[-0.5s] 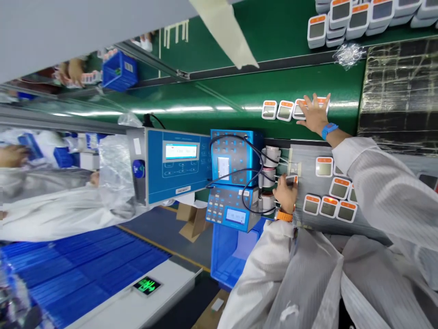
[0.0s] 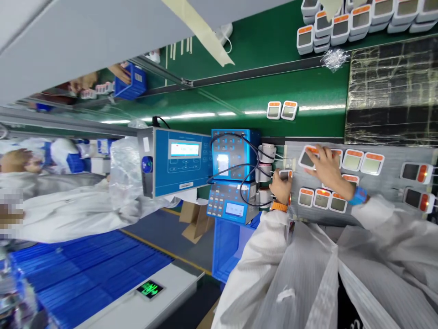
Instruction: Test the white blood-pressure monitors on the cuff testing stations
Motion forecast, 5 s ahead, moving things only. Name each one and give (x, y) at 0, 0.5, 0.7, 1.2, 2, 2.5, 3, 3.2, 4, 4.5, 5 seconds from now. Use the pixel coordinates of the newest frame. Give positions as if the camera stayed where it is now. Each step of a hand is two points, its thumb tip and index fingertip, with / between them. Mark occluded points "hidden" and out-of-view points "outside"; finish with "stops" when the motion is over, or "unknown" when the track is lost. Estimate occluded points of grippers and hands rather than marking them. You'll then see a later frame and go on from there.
white and orange blood-pressure monitor: (284, 201) (284, 201) (284, 201) (284, 201) (284, 201) (284, 201) (285, 201) (283, 201) (319, 173) (416, 122) (437, 49)
white and orange blood-pressure monitor: (309, 157) (316, 178) stops
white and orange blood-pressure monitor: (328, 159) (334, 180) stops
white and orange blood-pressure monitor: (274, 111) (274, 111) (274, 111) (274, 111) (308, 104) (323, 161) stops
white and orange blood-pressure monitor: (289, 111) (289, 111) (289, 111) (289, 111) (327, 102) (339, 160) (340, 168) stops
left hand: (289, 176)/(280, 170) (286, 177)/(272, 171) (303, 184)/(300, 177) (318, 185)/(308, 181) (315, 198)/(309, 188) (307, 205)/(304, 196) (274, 207)/(278, 195) (276, 205)/(282, 195) (284, 198)/(282, 190) (278, 194)/(277, 188) (275, 198)/(277, 193)
right hand: (305, 167)/(306, 148) (317, 188)/(311, 174) (329, 186)/(330, 170) (326, 203)/(320, 189) (305, 113)/(312, 99) (317, 170)/(317, 153) (294, 205)/(286, 194) (287, 209)/(282, 194) (317, 185)/(320, 164) (414, 121)/(415, 119) (415, 76)/(412, 70)

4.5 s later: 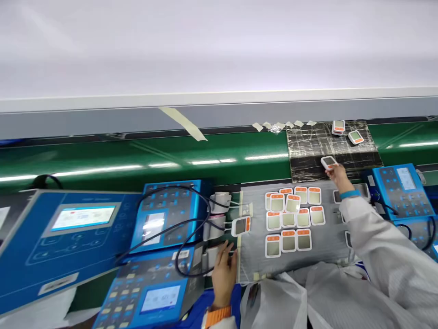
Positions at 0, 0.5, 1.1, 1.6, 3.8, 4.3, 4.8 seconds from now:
white and orange blood-pressure monitor: (330, 164) (326, 127) stops
white and orange blood-pressure monitor: (277, 203) (277, 203) (278, 201) (251, 202) (244, 204) stops
white and orange blood-pressure monitor: (270, 200) (270, 200) (270, 200) (270, 200) (270, 200) (273, 201) (253, 244)
left hand: (235, 251)/(234, 245) (232, 258)/(234, 251) (235, 251)/(241, 249) (238, 202)/(243, 202) (237, 209)/(240, 206) (242, 217)/(241, 196) (237, 253)/(240, 256)
right hand: (329, 163)/(330, 161) (320, 140)/(318, 137) (276, 210)/(274, 197) (250, 196)/(248, 202) (239, 202)/(241, 197) (270, 209)/(272, 196) (251, 236)/(250, 238)

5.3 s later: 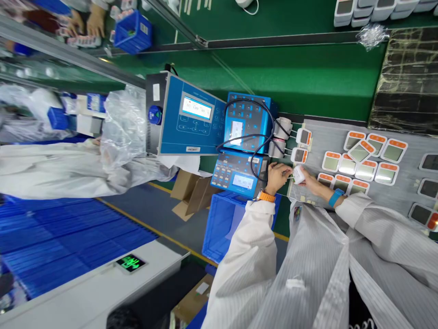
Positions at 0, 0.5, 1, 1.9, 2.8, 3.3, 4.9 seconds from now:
white and orange blood-pressure monitor: (430, 162) (430, 162) (430, 162) (430, 162) (430, 162) (430, 162) (411, 171)
left hand: (291, 170)/(292, 172) (290, 171)/(293, 174) (292, 177)/(292, 178) (291, 180)/(292, 177) (295, 184)/(287, 165) (390, 174)/(396, 166) (422, 181)/(422, 163)
right hand: (300, 168)/(294, 173) (296, 167)/(294, 172) (297, 168)/(294, 171) (292, 171)/(293, 167) (362, 189)/(355, 186) outside/(437, 161) outside/(436, 198)

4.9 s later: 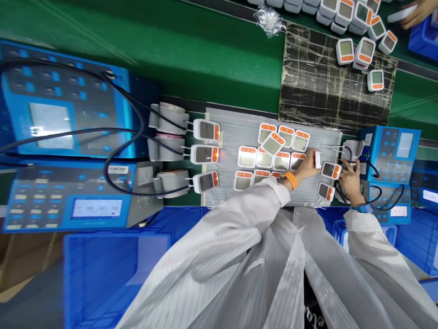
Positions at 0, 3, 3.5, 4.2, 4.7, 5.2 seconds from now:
white and orange blood-pressure monitor: (272, 143) (272, 143) (272, 143) (273, 145) (312, 157) (321, 153)
white and orange blood-pressure monitor: (317, 160) (372, 87) stops
white and orange blood-pressure monitor: (331, 170) (386, 86) (383, 83) (378, 78) stops
left hand: (323, 168)/(322, 153) (244, 172)/(242, 166) (237, 173)/(235, 168) (279, 154)/(266, 138) (306, 166)/(315, 147) (317, 163)/(319, 146)
right hand: (338, 174)/(334, 179) (381, 87)/(378, 88) unknown

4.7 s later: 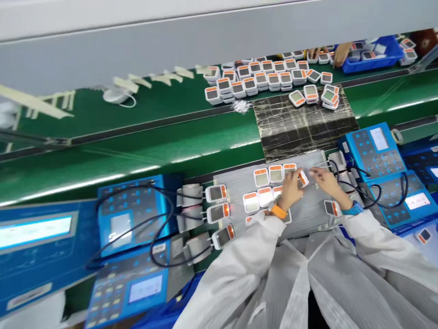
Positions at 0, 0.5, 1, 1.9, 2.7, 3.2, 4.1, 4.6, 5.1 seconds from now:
white and orange blood-pressure monitor: (301, 179) (310, 172) (311, 173) (312, 172) (315, 167) stops
white and orange blood-pressure monitor: (290, 171) (290, 171) (290, 171) (290, 171) (291, 171) (313, 187) (320, 189) stops
left hand: (302, 188)/(302, 169) (314, 181)/(308, 166) (314, 181)/(310, 167) (314, 181)/(310, 167) (300, 176)/(291, 161) (310, 195)/(315, 179) (324, 195)/(320, 184) stops
right hand: (309, 174)/(306, 172) (316, 167)/(314, 169) (316, 167)/(314, 171) (318, 173)/(316, 177) (326, 172)/(319, 166) (317, 185)/(314, 182) (325, 184)/(321, 188) (326, 183)/(323, 190) (327, 188)/(326, 193)

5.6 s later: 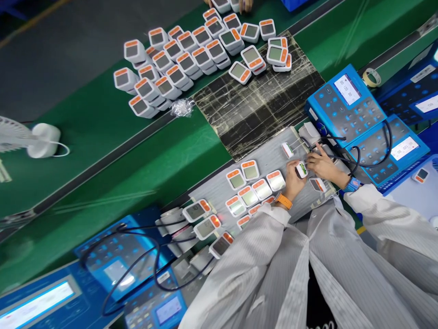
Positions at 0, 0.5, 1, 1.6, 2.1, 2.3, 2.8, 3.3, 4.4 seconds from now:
white and orange blood-pressure monitor: (318, 185) (318, 185) (326, 179) (324, 185) (293, 91) (279, 79) (284, 62) stops
left hand: (306, 173)/(300, 163) (311, 174)/(303, 163) (329, 191)/(321, 171) (323, 197)/(317, 175) (272, 188)/(264, 178) (263, 198)/(257, 191) (277, 252)/(280, 253) (283, 267)/(286, 266) outside/(359, 328)
right hand: (309, 167)/(307, 174) (323, 172)/(316, 171) (329, 181)/(327, 181) (329, 184)/(323, 181) (284, 93)/(287, 99) (241, 72)/(242, 67) (282, 237)/(282, 237) (304, 251)/(302, 251) outside

